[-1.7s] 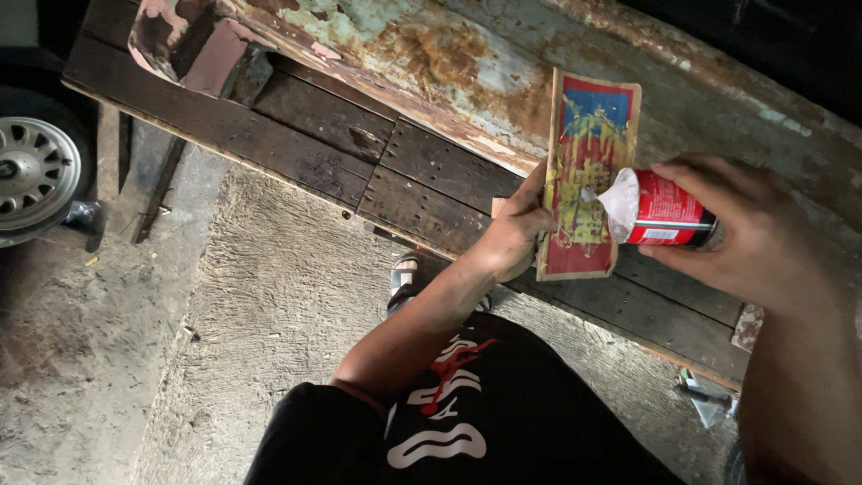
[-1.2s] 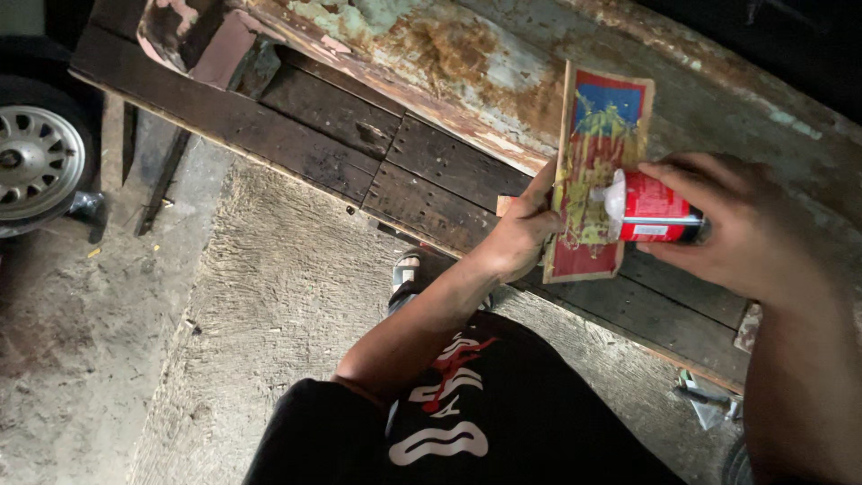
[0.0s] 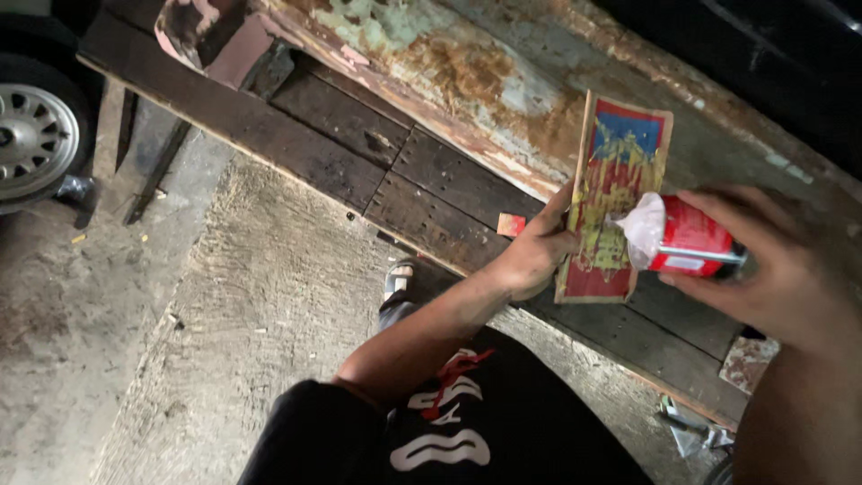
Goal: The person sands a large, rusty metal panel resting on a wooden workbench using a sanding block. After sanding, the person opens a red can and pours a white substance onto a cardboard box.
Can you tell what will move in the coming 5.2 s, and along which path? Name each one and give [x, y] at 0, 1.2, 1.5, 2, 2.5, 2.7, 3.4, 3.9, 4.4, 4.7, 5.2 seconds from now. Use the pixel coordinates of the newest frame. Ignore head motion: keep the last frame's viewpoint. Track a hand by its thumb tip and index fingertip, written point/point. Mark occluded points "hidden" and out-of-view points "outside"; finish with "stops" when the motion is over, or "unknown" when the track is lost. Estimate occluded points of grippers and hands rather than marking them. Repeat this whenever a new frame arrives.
red can of putty: [690, 236] [722, 238] [698, 227] [692, 227] [683, 221] [680, 222] [713, 225] [728, 230] [703, 219] [695, 216] [683, 216]
left hand: [579, 246]/[593, 171] [576, 249]/[583, 175] [578, 250]/[586, 179] [576, 254]/[594, 175] [576, 252]/[593, 177] [577, 251]/[594, 177] [575, 250]/[584, 179] [574, 251]/[587, 179] [578, 247]/[588, 180] [574, 257]/[595, 180] [578, 262]/[604, 185]
right hand: [668, 277]/[681, 192] [698, 281]/[711, 195] [680, 273]/[688, 187] [673, 274]/[673, 186] [673, 269]/[658, 189] [666, 264]/[660, 189] [695, 271]/[694, 184] [703, 276]/[705, 181] [683, 270]/[679, 176] [680, 263]/[673, 177] [670, 262]/[661, 179]

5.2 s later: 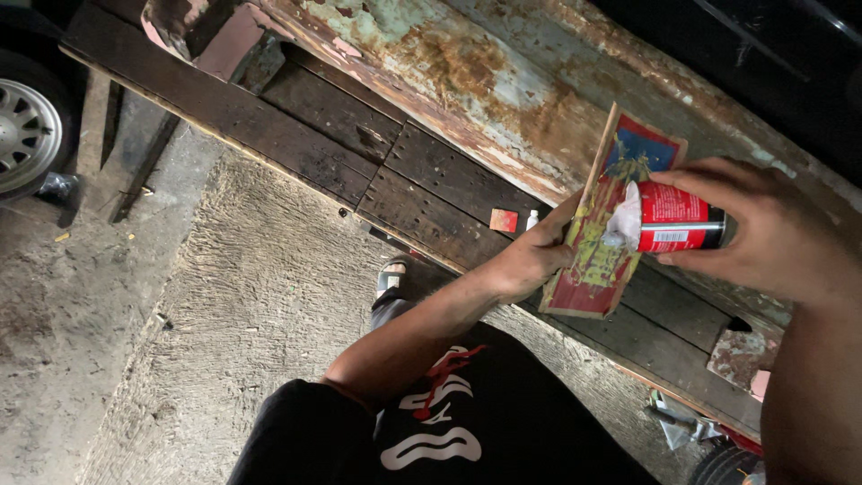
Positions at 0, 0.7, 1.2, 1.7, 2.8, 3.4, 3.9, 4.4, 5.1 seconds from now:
red and blue cardboard piece: [613, 214] [612, 213] [612, 210] [603, 196] [595, 194] [600, 192] [598, 189] [599, 189] [609, 196]
red can of putty: [677, 218] [720, 231] [738, 236] [678, 235] [675, 232] [690, 229] [667, 226] [674, 220] [691, 202]
left hand: [573, 262]/[600, 187] [569, 260]/[592, 189] [572, 257]/[586, 187] [568, 246]/[576, 174] [565, 243]/[568, 169] [566, 246]/[571, 166] [567, 243]/[569, 165] [565, 243]/[567, 168] [566, 252]/[578, 176]
right hand: [664, 263]/[656, 181] [696, 272]/[704, 180] [708, 288]/[716, 192] [657, 284]/[662, 198] [656, 277]/[661, 192] [666, 277]/[673, 188] [645, 274]/[651, 187] [658, 264]/[669, 179] [672, 249]/[677, 159]

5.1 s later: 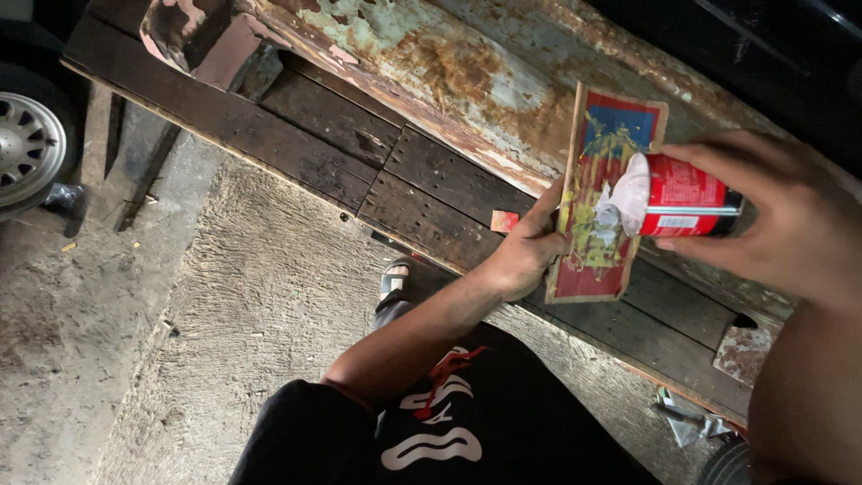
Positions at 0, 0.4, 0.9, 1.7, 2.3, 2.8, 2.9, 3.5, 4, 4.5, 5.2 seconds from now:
red and blue cardboard piece: [606, 194] [608, 193] [603, 194] [596, 200] [596, 196] [596, 192] [595, 192] [594, 190] [589, 189] [588, 190] [600, 210]
red can of putty: [686, 198] [674, 196] [683, 219] [666, 225] [663, 226] [693, 222] [698, 223] [666, 217] [658, 219] [695, 222] [669, 196]
left hand: [565, 251]/[575, 175] [569, 246]/[574, 176] [565, 244]/[569, 173] [566, 246]/[566, 175] [566, 247]/[566, 175] [561, 246]/[563, 173] [561, 247]/[563, 171] [560, 248]/[562, 170] [559, 243]/[556, 168] [558, 241]/[556, 169] [560, 256]/[574, 181]
right hand: [668, 245]/[669, 155] [656, 246]/[654, 158] [656, 263]/[658, 168] [648, 266]/[650, 185] [647, 272]/[647, 189] [670, 274]/[685, 178] [666, 271]/[681, 173] [652, 267]/[648, 182] [648, 268]/[647, 184] [677, 269]/[686, 173] [656, 247]/[646, 157]

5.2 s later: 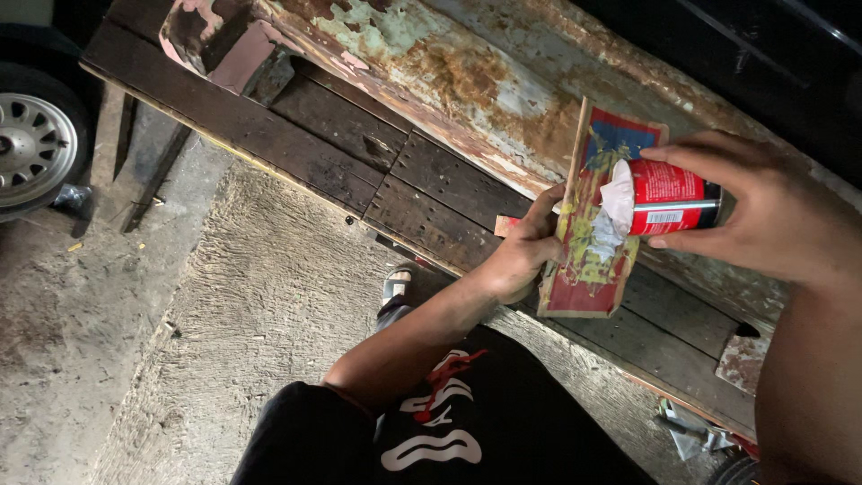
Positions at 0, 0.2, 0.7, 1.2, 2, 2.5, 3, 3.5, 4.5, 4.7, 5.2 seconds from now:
red and blue cardboard piece: [602, 212] [604, 211] [599, 210] [597, 210] [580, 200] [581, 211] [580, 209] [583, 212] [549, 230] [551, 241] [554, 256]
red can of putty: [669, 198] [669, 197] [664, 205] [682, 215] [683, 221] [660, 214] [655, 202] [679, 191] [653, 249] [643, 252] [655, 269]
left hand: [562, 257]/[576, 183] [564, 257]/[579, 182] [566, 256]/[582, 181] [563, 257]/[577, 182] [549, 249]/[553, 171] [547, 258]/[557, 184] [547, 257]/[555, 184] [545, 263]/[560, 185] [525, 277]/[527, 203] [526, 285]/[529, 216] [533, 300]/[531, 230]
right hand: [657, 248]/[647, 160] [658, 246]/[645, 158] [651, 253]/[645, 171] [672, 259]/[668, 172] [658, 265]/[695, 182] [639, 261]/[652, 180] [641, 250]/[642, 168] [657, 243]/[667, 155] [626, 277]/[693, 235] [622, 283]/[688, 241] [631, 298]/[684, 245]

